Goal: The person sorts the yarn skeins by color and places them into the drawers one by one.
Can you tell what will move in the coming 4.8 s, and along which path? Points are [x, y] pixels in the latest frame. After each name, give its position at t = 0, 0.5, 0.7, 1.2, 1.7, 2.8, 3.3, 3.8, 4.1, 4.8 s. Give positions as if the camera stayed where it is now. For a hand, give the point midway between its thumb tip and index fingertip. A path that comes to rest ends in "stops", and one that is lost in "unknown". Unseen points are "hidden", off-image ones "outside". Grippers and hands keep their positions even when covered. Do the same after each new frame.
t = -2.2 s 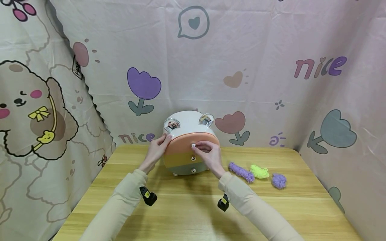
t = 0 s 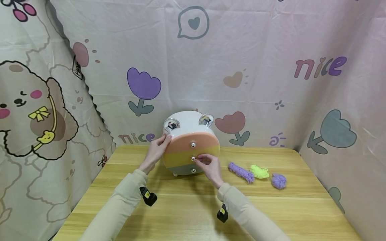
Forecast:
yellow plastic drawer: [189, 159] [189, 159] [189, 159] [189, 159] [189, 158] [190, 160] [191, 162] [193, 164] [193, 165] [194, 168]
right hand: [192, 161] [190, 161] [189, 160] [189, 160] [189, 161] [189, 164] [190, 168] [192, 173] [192, 175] [193, 179]

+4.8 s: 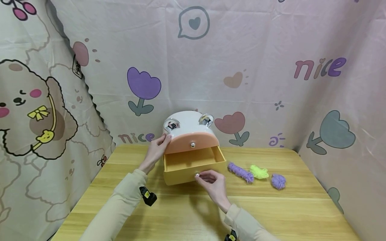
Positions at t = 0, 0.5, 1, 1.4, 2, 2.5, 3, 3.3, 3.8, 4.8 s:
right hand: [193, 179] [193, 181] [194, 182] [194, 183] [195, 183] [199, 183] [218, 179] [232, 175] [247, 176] [248, 181]

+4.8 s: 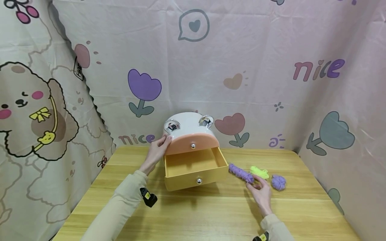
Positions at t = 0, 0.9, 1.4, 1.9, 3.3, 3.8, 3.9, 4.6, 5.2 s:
long purple yarn skein: [241, 173] [241, 173] [240, 174] [240, 174] [243, 168] [243, 160] [242, 159] [236, 150] [226, 150]
right hand: [248, 182] [247, 181] [245, 180] [242, 180] [247, 176] [245, 169] [245, 168] [241, 159] [231, 158]

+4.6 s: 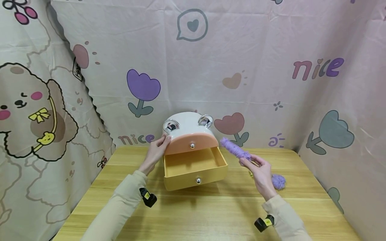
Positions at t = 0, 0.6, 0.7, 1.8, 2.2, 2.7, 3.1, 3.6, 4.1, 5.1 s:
long purple yarn skein: [235, 149] [224, 149] [223, 149] [193, 154] [185, 163] [185, 169] stops
right hand: [240, 159] [231, 158] [229, 158] [199, 158] [196, 157] [201, 157] [207, 156] [219, 158] [234, 163] [273, 172]

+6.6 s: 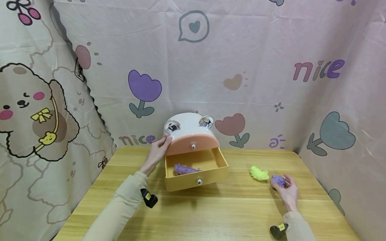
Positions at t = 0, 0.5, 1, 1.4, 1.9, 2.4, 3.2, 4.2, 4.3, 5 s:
round purple yarn ball: [278, 181] [278, 181] [278, 181] [278, 181] [278, 177] [274, 171] [260, 163] [236, 154] [234, 153] [221, 152]
right hand: [277, 181] [276, 180] [276, 182] [277, 182] [276, 177] [273, 172] [259, 162] [235, 154] [232, 154] [219, 152]

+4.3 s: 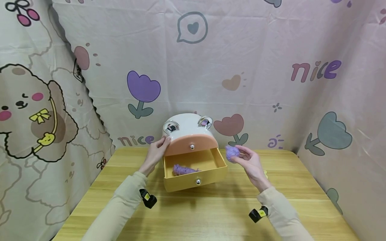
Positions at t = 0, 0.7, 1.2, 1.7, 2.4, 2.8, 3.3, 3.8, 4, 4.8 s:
round purple yarn ball: [232, 153] [219, 152] [211, 156] [199, 156] stops
right hand: [231, 154] [218, 153] [215, 151] [215, 152] [221, 152] [224, 159] [212, 173] [203, 181] [200, 182] [196, 185]

